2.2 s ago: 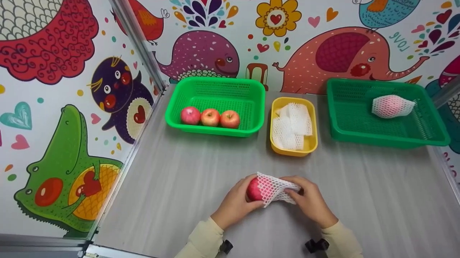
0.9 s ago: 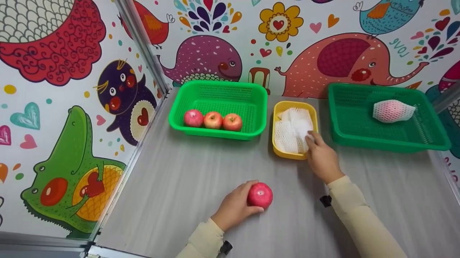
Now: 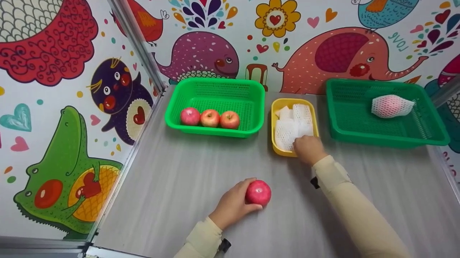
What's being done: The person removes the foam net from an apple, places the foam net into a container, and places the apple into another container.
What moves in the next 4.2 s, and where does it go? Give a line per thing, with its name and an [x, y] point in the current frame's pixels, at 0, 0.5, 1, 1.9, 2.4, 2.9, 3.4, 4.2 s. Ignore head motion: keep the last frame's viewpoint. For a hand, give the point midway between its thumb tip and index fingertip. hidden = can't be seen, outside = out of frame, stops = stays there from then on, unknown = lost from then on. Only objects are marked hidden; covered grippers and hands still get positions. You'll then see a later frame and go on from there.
red apple: [258, 193] [259, 192] [234, 158] [198, 97] [202, 99] stops
left hand: [260, 196] [260, 195] [235, 161] [196, 97] [201, 100] [202, 100] [203, 105] [224, 162]

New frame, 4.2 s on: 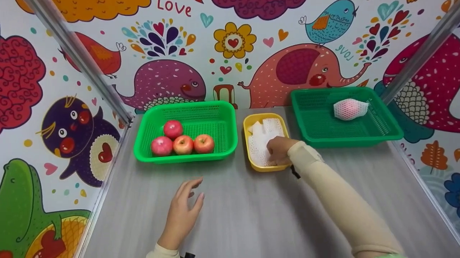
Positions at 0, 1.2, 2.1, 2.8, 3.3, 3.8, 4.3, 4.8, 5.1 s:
pinkish-red apple: [349, 109] [347, 114] [348, 127] [345, 125] [343, 111] [342, 136] [286, 188] [271, 214] [272, 217]
white foam net: [351, 109] [344, 115] [345, 127] [343, 126] [341, 113] [340, 137] [284, 188] [270, 215] [272, 218]
left hand: [203, 190] [184, 202] [187, 205] [185, 209] [186, 211] [190, 214] [233, 216] [259, 223] [264, 221]
right hand: [269, 162] [350, 117] [347, 125] [342, 124] [341, 109] [339, 138] [284, 191] [267, 217] [271, 220]

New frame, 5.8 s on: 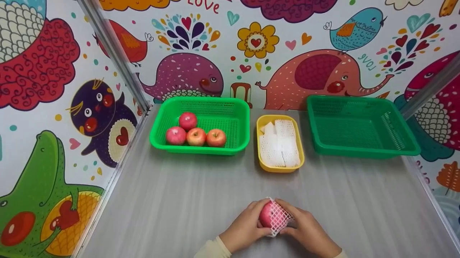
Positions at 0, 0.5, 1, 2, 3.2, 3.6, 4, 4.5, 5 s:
pinkish-red apple: [272, 215] [266, 212] [260, 209] [260, 215] [259, 215] [255, 195] [230, 140] [210, 112] [211, 118]
white foam net: [278, 216] [282, 213] [283, 212] [282, 131] [268, 129] hidden hidden hidden hidden
left hand: [272, 219] [271, 216] [265, 212] [263, 219] [263, 219] [258, 198] [231, 143] [211, 115] [210, 117]
right hand: [275, 218] [284, 213] [286, 214] [284, 139] [262, 145] stops

